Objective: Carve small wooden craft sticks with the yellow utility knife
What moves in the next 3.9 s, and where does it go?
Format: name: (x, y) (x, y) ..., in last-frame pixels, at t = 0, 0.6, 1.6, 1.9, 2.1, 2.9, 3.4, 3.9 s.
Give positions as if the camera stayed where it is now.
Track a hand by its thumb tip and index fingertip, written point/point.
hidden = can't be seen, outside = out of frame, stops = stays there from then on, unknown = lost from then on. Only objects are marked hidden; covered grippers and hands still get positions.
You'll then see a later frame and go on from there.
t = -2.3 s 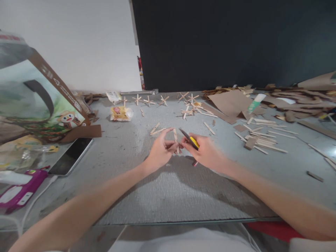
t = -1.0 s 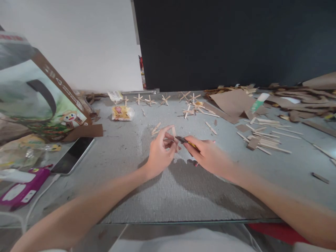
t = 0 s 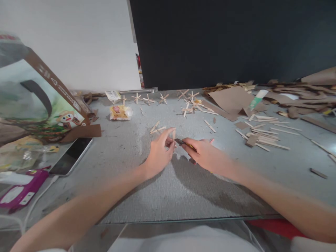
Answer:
yellow and black utility knife: (190, 146) (198, 157) (187, 147) (198, 158) (200, 154) (194, 141) (193, 142) (191, 142)
left hand: (174, 142)/(176, 131) (176, 143)/(176, 131) (173, 144)/(177, 133) (174, 143)/(176, 131) (178, 142)/(176, 130) (179, 148)/(176, 133) (180, 149)/(179, 134) (178, 147)/(178, 134)
right hand: (183, 146)/(184, 153) (182, 145)/(183, 151) (185, 149)/(181, 153) (180, 147)/(181, 152) (181, 145)/(181, 148) (179, 143)/(181, 145) (177, 141)/(181, 146) (180, 143)/(182, 146)

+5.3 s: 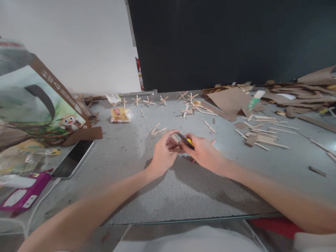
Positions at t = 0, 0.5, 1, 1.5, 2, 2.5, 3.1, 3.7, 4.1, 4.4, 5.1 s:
yellow and black utility knife: (189, 143) (194, 144) (196, 145) (197, 145) (193, 144) (191, 148) (194, 143) (199, 137) (196, 146) (195, 148) (195, 154)
left hand: (181, 148)/(179, 134) (187, 149)/(181, 133) (189, 149)/(184, 134) (189, 149)/(182, 131) (185, 151)/(183, 140) (184, 155)/(185, 144) (187, 154)/(185, 145) (184, 145)/(176, 143) (182, 144)/(175, 143) (181, 145)/(175, 145) (177, 146)/(177, 149)
right hand: (181, 144)/(186, 147) (179, 145)/(185, 149) (179, 145)/(188, 151) (180, 142)/(190, 151) (183, 147)/(185, 151) (182, 149)/(186, 154) (181, 149)/(187, 152) (184, 139)/(195, 144) (184, 144)/(193, 150) (185, 146)/(192, 153) (187, 149)/(187, 155)

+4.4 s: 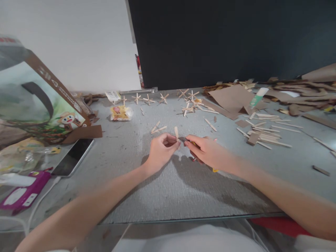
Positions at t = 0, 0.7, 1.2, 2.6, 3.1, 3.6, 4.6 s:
yellow and black utility knife: (196, 146) (195, 152) (197, 161) (204, 165) (207, 159) (206, 147) (203, 161)
small wooden craft stick: (177, 136) (179, 139) (177, 139) (180, 139) (179, 137) (186, 139) (180, 134)
left hand: (181, 143)/(176, 143) (177, 145)/(177, 147) (177, 145)/(179, 140) (179, 146)/(182, 139) (184, 144)/(180, 137) (189, 146)/(185, 137) (184, 142)/(183, 144)
right hand: (186, 144)/(193, 151) (187, 147)/(187, 153) (185, 146)/(184, 153) (186, 147)/(188, 154) (184, 144)/(186, 150) (188, 136)/(188, 138) (185, 142)/(191, 153)

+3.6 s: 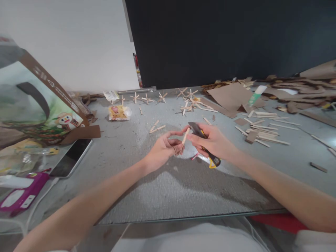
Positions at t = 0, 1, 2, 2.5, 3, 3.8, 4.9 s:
yellow and black utility knife: (205, 146) (201, 160) (200, 166) (202, 166) (202, 162) (204, 157) (199, 158)
small wooden craft stick: (185, 139) (178, 134) (179, 135) (181, 135) (179, 133) stops
left hand: (187, 146)/(184, 136) (182, 142)/(181, 143) (177, 143)/(179, 150) (176, 144)/(179, 150) (178, 138)/(178, 149) stops
right hand: (186, 135)/(186, 137) (184, 142)/(189, 152) (184, 145)/(186, 153) (179, 145)/(184, 153) (179, 141)/(184, 148) (180, 140)/(185, 145) (182, 140)/(188, 150)

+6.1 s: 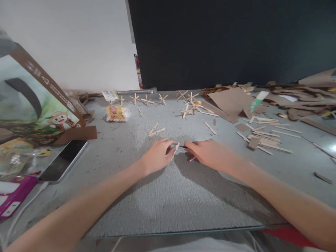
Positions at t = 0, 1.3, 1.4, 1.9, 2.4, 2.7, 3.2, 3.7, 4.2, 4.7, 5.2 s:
yellow and black utility knife: (188, 148) (184, 152) (185, 152) (179, 147) (178, 147) (178, 146) (180, 149) (181, 150) (182, 146) (183, 143) (190, 148)
small wooden craft stick: (175, 150) (175, 151) (175, 151) (174, 151) (174, 150) (173, 150) (172, 149) (172, 146) (173, 143) stops
left hand: (175, 147)/(180, 145) (175, 158)/(179, 149) (176, 157)/(180, 149) (175, 158)/(177, 153) (176, 159)/(177, 153) (175, 158)/(176, 154) (175, 158)/(179, 143) (175, 155)/(176, 138) (177, 150)/(177, 134) (179, 147)/(176, 130) (176, 146)/(175, 130)
right hand: (190, 154)/(189, 151) (191, 155)/(187, 153) (191, 156)/(187, 153) (192, 160)/(185, 151) (191, 159)/(188, 154) (190, 159)/(184, 153) (188, 153)/(180, 148) (187, 154)/(182, 148) (185, 147)/(182, 147) (184, 143)/(183, 145) (181, 145)/(184, 155)

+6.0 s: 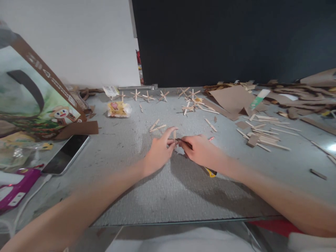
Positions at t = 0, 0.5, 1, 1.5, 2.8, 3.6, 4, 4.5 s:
yellow and black utility knife: (194, 154) (195, 156) (195, 162) (198, 164) (197, 164) (199, 166) (203, 163) (197, 166)
left hand: (175, 142)/(178, 131) (173, 144)/(181, 131) (175, 144)/(181, 130) (178, 142)/(178, 126) (176, 143)/(180, 128) (181, 144)/(179, 128) (181, 141)/(180, 129) (183, 140)/(180, 150)

